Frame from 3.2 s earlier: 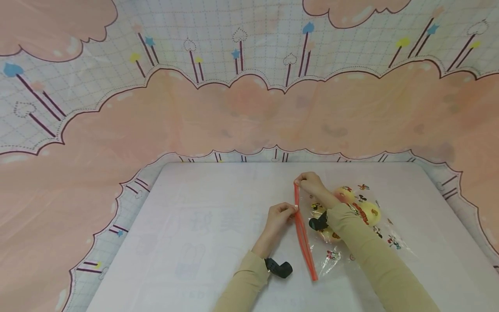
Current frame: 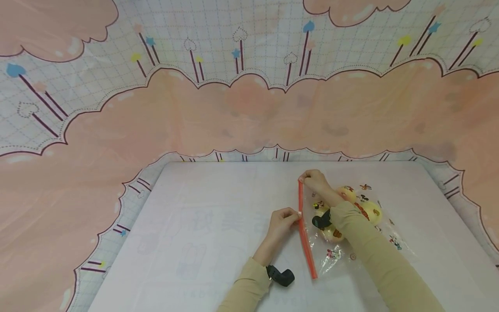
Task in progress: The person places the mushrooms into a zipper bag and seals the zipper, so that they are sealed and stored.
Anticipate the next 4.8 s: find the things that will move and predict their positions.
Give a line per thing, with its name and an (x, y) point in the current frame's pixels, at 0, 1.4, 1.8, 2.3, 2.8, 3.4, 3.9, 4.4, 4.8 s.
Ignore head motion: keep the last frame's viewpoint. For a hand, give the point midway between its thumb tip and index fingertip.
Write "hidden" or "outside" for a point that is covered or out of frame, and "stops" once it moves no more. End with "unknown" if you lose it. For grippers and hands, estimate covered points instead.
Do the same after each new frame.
left hand: (295, 218) (295, 223) (296, 226) (296, 227) (297, 225) (297, 226) (298, 228) (299, 230) (299, 232)

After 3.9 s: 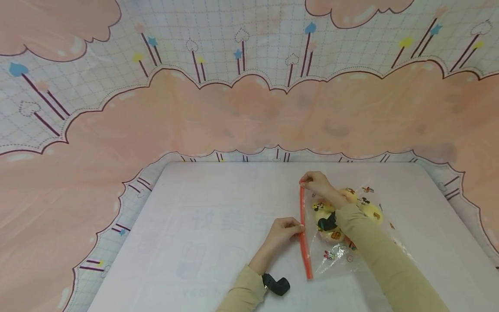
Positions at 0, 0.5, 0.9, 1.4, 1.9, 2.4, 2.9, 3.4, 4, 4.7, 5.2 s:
left hand: (299, 229) (299, 231) (299, 233) (300, 236) (300, 238) (300, 239) (300, 241) (301, 243) (301, 246) stops

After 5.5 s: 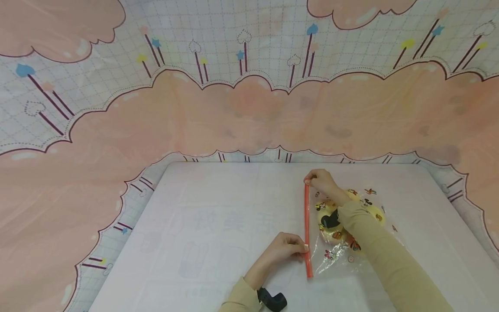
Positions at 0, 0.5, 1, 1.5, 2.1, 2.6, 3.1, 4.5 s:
left hand: (302, 251) (303, 253) (302, 256) (302, 258) (301, 262) stops

